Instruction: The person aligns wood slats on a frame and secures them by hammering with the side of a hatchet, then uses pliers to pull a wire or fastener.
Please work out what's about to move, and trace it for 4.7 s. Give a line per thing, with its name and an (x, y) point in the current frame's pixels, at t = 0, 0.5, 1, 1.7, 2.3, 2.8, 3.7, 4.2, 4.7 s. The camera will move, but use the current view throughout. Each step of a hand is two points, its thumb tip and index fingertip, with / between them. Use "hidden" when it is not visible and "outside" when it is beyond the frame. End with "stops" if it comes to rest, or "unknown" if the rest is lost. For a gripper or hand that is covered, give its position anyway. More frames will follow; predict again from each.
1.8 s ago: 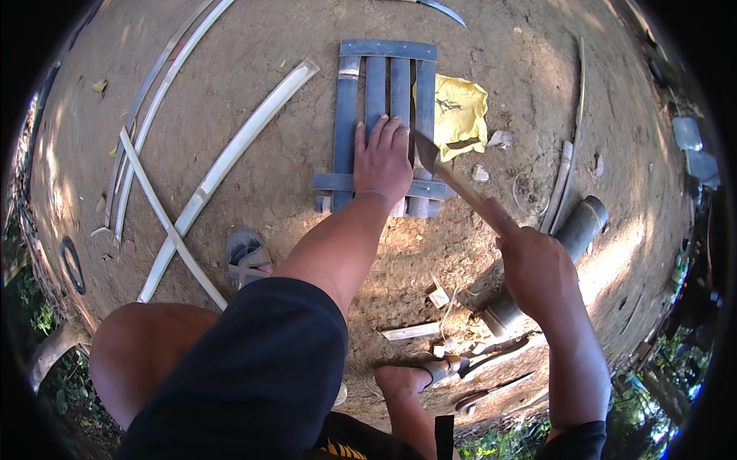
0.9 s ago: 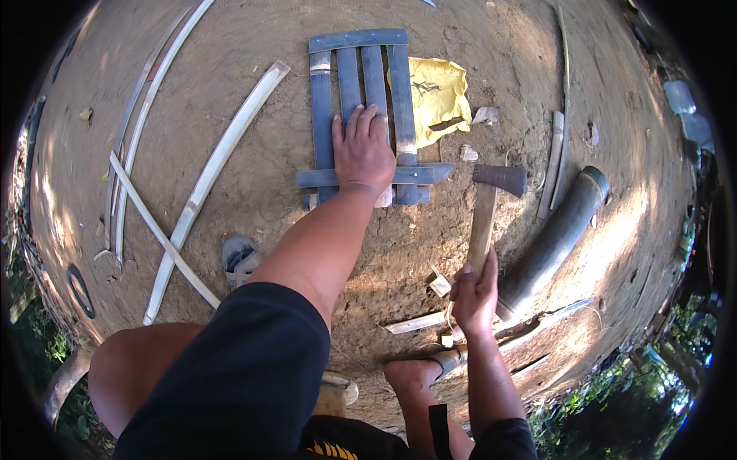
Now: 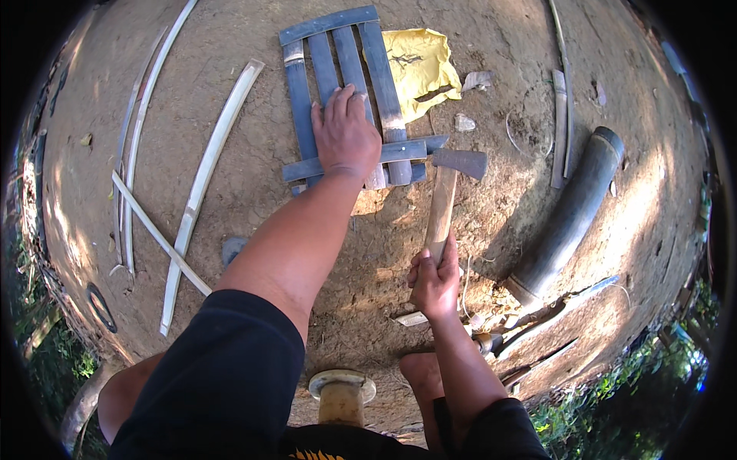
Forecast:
wooden-handled hatchet: (443, 199) (446, 190) (434, 182) (530, 173) (581, 98) (493, 144) (477, 160) (470, 127) (465, 122)
right hand: (426, 251)/(447, 226) (430, 246)/(453, 220) (447, 250)/(461, 208) (483, 246)/(515, 215) (512, 227)/(560, 171) (472, 237)/(502, 187) (467, 231)/(495, 190) (423, 160)/(444, 161) (420, 154)/(437, 157)

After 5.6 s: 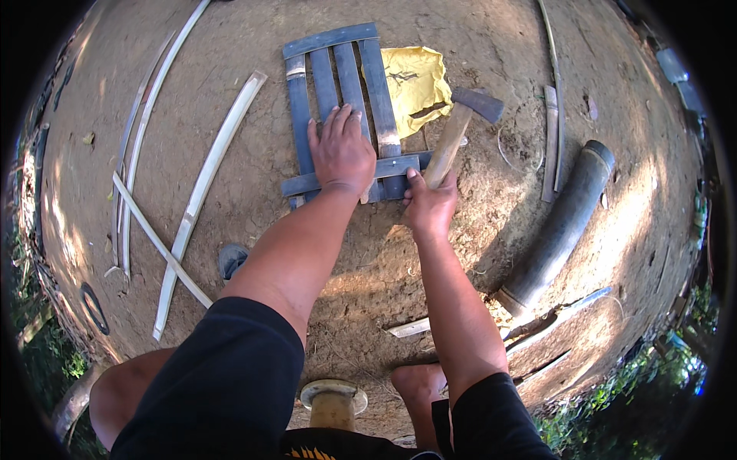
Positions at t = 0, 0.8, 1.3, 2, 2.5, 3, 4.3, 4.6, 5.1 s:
wooden-handled hatchet: (454, 136) (442, 214) (431, 193) (461, 210) (431, 210) (438, 209) (526, 173) (473, 119) (550, 132)
right hand: (410, 170)/(427, 168) (435, 269)/(451, 242) (451, 263)/(461, 220) (438, 264)/(465, 238) (409, 260)/(432, 235) (413, 268)/(441, 238) (449, 262)/(494, 214) (455, 239)/(495, 177) (472, 245)/(517, 198)

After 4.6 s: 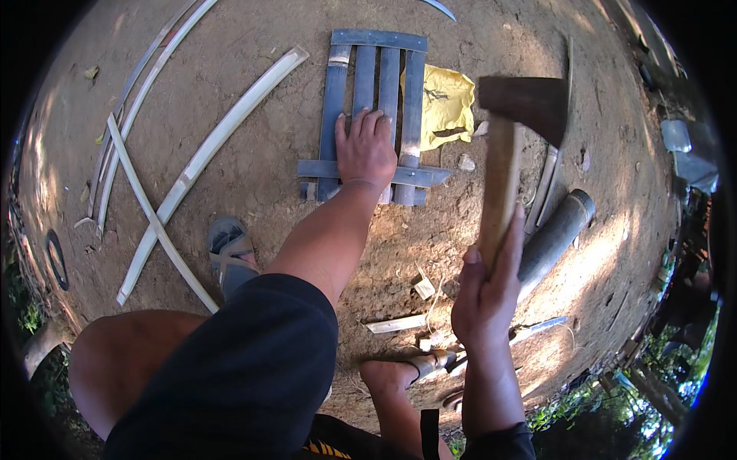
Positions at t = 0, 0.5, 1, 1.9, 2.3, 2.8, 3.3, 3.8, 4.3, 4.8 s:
wooden-handled hatchet: (504, 161) (563, 190) (475, 237) (467, 239) (463, 248) (443, 277) (450, 276) (472, 274) (454, 275) (437, 268)
short bamboo cross slat: (366, 172) (366, 172) (366, 172) (372, 164) (383, 204) (390, 250) (389, 250) (387, 247) (381, 172) (373, 166)
left hand: (382, 135)/(384, 118) (384, 134)/(386, 118) (384, 134)/(390, 121) (366, 162)/(359, 160) (386, 197)/(390, 211) (401, 260)/(382, 260) (396, 261)/(375, 264) (395, 261)/(374, 259) (377, 195)/(382, 156) (368, 184)/(377, 157)
right hand: (465, 257)/(509, 213) (479, 265)/(523, 234) (452, 278)/(470, 263) (439, 272)/(463, 259) (435, 282)/(452, 270) (425, 321)/(445, 299) (428, 325)/(455, 301) (443, 319)/(471, 297) (429, 315)/(449, 295) (415, 311)/(436, 288)

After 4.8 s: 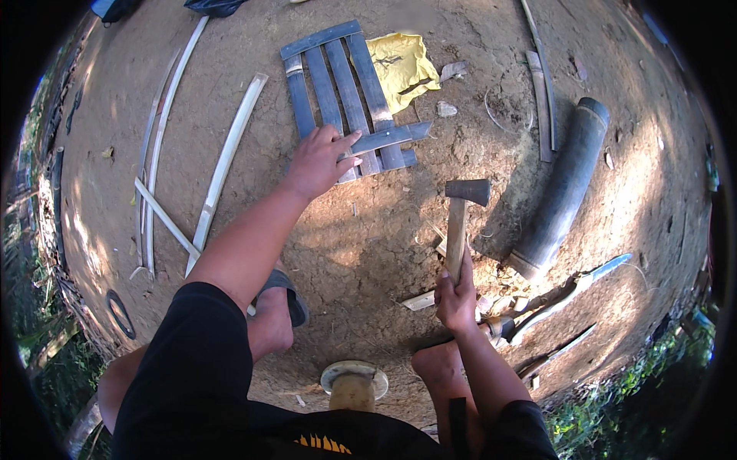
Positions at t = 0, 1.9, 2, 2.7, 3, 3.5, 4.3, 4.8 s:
wooden-handled hatchet: (457, 225) (451, 218) (452, 218) (452, 218) (453, 217) (443, 219) (441, 170) (505, 161)
left hand: (357, 162)/(357, 136) (375, 146)/(373, 123) (375, 149)/(373, 126) (372, 157)/(372, 133) (375, 137)/(367, 113) (364, 113)/(347, 92) (364, 122)/(353, 95) (361, 122)/(352, 94)
right hand: (445, 275)/(464, 247) (441, 268)/(461, 239) (441, 268)/(461, 239) (441, 267)/(460, 238) (442, 268)/(460, 240) (434, 272)/(452, 242) (429, 226)/(449, 195) (452, 221)/(469, 197)

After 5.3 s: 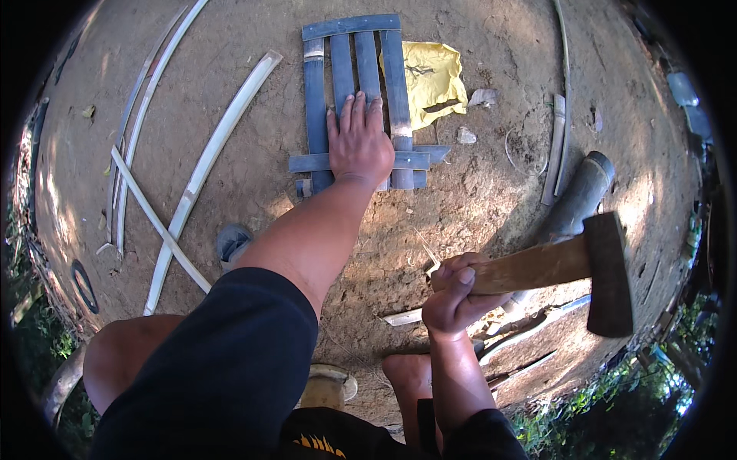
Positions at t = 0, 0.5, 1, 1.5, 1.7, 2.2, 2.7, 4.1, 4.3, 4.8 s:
wooden-handled hatchet: (547, 266) (504, 238) (435, 233) (434, 226) (428, 220) (419, 220) (416, 219) (490, 236) (452, 193) (485, 226)
right hand: (461, 263)/(476, 245) (439, 264)/(450, 252) (398, 254)/(403, 248) (388, 243)/(390, 238) (384, 241)/(385, 241) (384, 238)/(383, 238) (385, 241)/(384, 241) (430, 249)/(441, 235) (425, 250)/(440, 229) (435, 242)/(452, 224)

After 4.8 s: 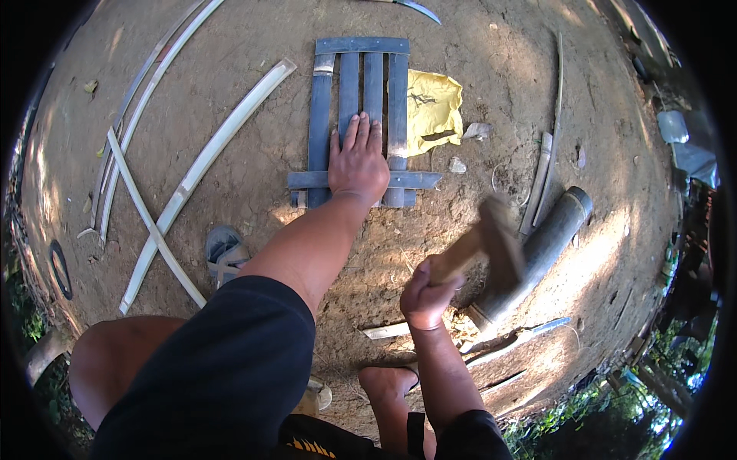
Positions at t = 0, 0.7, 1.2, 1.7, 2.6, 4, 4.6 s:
slatted bamboo frame: (359, 120) (359, 120) (344, 115) (356, 129) outside hidden hidden
short bamboo cross slat: (356, 179) (356, 179) (356, 179) (358, 196) outside hidden hidden
left hand: (372, 152)/(369, 122) (367, 146)/(365, 119) (304, 139)/(284, 130) (316, 150)/(309, 162) (58, 347)/(85, 347) unknown
right hand: (417, 261)/(433, 246) (446, 280)/(472, 262) (400, 214)/(417, 190) (410, 222)/(413, 211) outside unknown

